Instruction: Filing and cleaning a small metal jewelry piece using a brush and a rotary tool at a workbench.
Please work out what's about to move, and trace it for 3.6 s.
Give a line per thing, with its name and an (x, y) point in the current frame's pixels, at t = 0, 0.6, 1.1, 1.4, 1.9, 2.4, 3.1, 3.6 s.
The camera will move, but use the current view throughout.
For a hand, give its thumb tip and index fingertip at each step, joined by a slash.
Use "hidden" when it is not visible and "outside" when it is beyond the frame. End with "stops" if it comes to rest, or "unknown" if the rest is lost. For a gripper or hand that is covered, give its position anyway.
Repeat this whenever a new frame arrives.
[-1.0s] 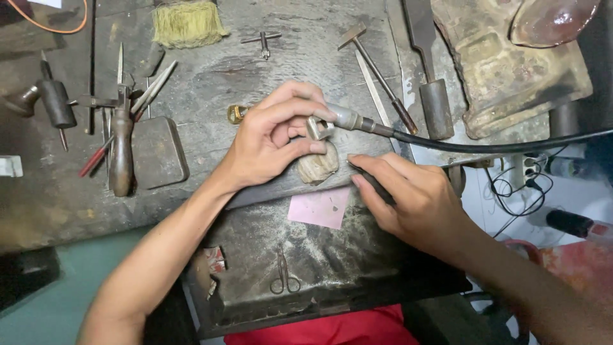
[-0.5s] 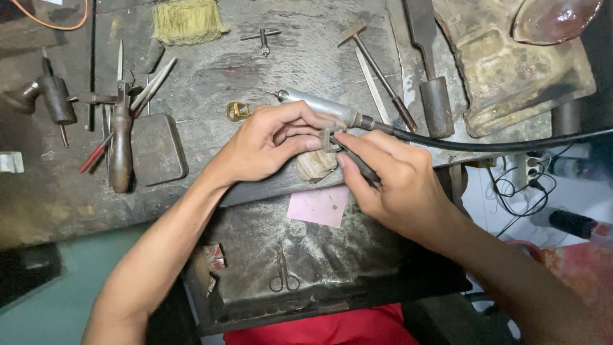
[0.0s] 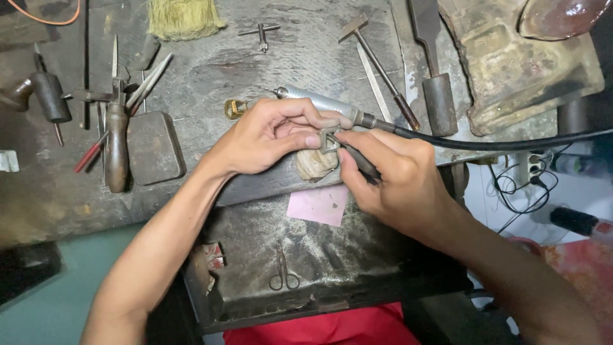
small dark-handled hand tool: (360, 161) (358, 162) (358, 155) (356, 156) (359, 153) (361, 150) (386, 172) (381, 167)
left hand: (322, 142)/(317, 137) (322, 144)/(316, 135) (326, 143)/(312, 139) (328, 144)/(308, 140) (326, 142)/(308, 140) (328, 146)/(308, 140) (324, 142)/(320, 138) (325, 144)/(335, 124)
right hand: (342, 151)/(337, 137) (340, 151)/(333, 137) (341, 150)/(343, 141) (339, 148)/(342, 145) (337, 149)/(349, 140) (342, 142)/(364, 164) (369, 163)/(366, 143) (363, 155)/(358, 134)

